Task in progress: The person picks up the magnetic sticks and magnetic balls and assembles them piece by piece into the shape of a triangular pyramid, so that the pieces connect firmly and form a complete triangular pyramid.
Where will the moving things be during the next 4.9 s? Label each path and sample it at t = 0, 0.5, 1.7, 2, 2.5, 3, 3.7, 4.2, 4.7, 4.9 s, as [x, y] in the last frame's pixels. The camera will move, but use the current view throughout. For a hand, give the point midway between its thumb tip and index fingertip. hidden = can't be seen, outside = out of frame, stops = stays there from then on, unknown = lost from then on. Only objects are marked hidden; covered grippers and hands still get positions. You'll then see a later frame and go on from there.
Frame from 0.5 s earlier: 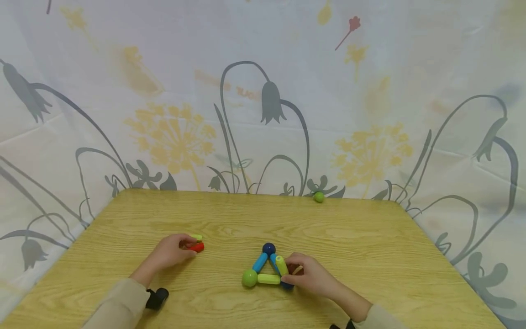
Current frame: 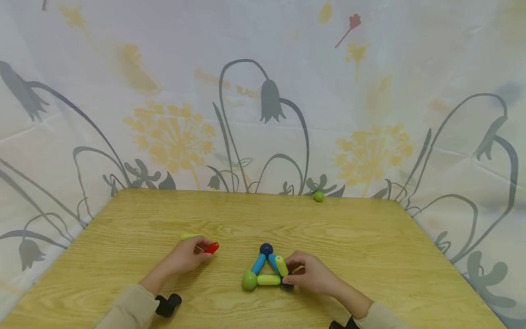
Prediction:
red magnetic stick: [211, 248] [246, 259] [262, 275] [262, 275] [265, 278] [281, 283] [287, 279] [287, 278] stops
lime green magnetic stick: [190, 237] [190, 237] [190, 237] [190, 237] [190, 237] [193, 239] [205, 239] [242, 250] [260, 269] [262, 269]
lime green magnetic stick: [281, 266] [281, 266] [281, 263] [282, 264] [283, 263] [285, 260] [285, 256] [282, 257] [278, 257] [277, 256]
triangle of magnetic sticks and balls: [267, 271] [266, 272] [267, 274] [266, 274] [268, 275] [273, 280] stops
left hand: [216, 250] [250, 260] [251, 257] [225, 243] [202, 235] [199, 238] [210, 236] [246, 250] [263, 267] [265, 267]
right hand: [283, 272] [284, 271] [284, 268] [285, 268] [286, 266] [286, 260] [285, 258] [282, 258] [276, 256] [274, 255]

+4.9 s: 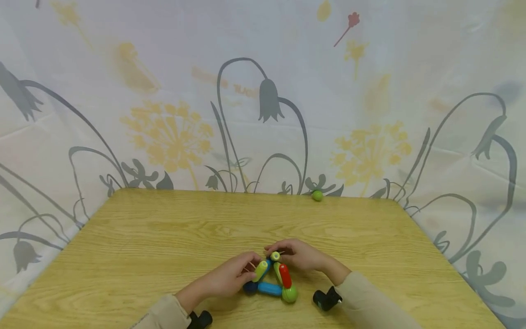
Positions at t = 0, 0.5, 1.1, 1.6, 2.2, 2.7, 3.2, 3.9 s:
green magnetic ball: [317, 195] [317, 195] [317, 195] [316, 196] [313, 215] [298, 236] [280, 256] [273, 258]
right hand: [273, 256] [284, 237] [313, 202] [320, 196] [317, 215] [301, 237] [284, 255] [276, 261]

